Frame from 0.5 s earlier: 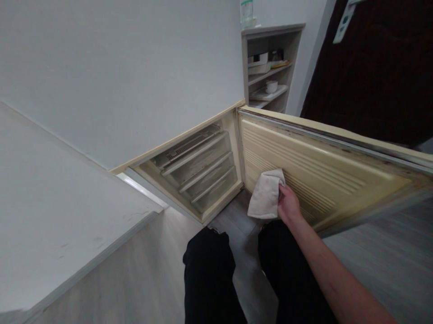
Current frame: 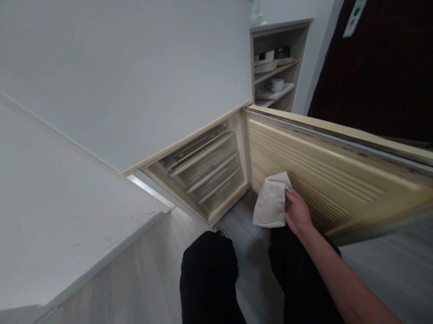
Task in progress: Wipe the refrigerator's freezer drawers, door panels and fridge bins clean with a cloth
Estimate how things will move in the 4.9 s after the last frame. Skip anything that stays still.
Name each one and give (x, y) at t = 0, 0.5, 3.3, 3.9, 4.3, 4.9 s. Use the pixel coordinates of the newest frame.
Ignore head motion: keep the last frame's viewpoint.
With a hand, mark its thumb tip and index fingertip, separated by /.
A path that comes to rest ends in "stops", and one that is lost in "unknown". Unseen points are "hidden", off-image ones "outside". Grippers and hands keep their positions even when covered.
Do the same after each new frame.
white cleaning cloth: (272, 201) (281, 191) (186, 182) (189, 167) (210, 201) (197, 166)
shallow white plastic freezer drawer: (200, 153) (200, 153) (209, 185) (205, 182) (208, 176) (208, 180)
right hand: (282, 190)/(280, 188) (288, 187)/(289, 185) (190, 191)/(191, 189) (193, 165)/(193, 167) (222, 191)/(221, 197) (199, 164)/(197, 165)

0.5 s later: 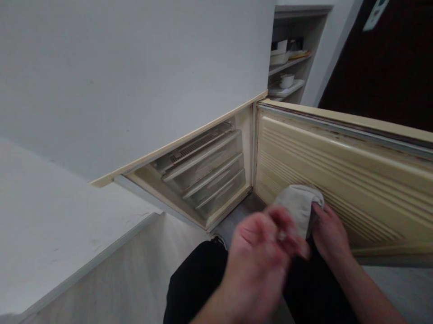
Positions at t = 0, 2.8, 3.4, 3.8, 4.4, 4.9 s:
white cleaning cloth: (298, 205) (183, 186) (187, 167) (210, 209) (196, 166) (221, 194)
shallow white plastic freezer drawer: (200, 154) (210, 191) (206, 188) (209, 181) (210, 186) (207, 181)
left hand: (256, 209)/(253, 217) (222, 189)/(242, 194) (224, 194)/(244, 205) (222, 193)/(240, 196) (224, 190)/(238, 194) (223, 190)/(238, 191)
right hand: (309, 202)/(307, 198) (187, 197)/(189, 195) (191, 165)/(192, 167) (225, 198)/(223, 205) (199, 164)/(196, 166) (226, 186)/(224, 189)

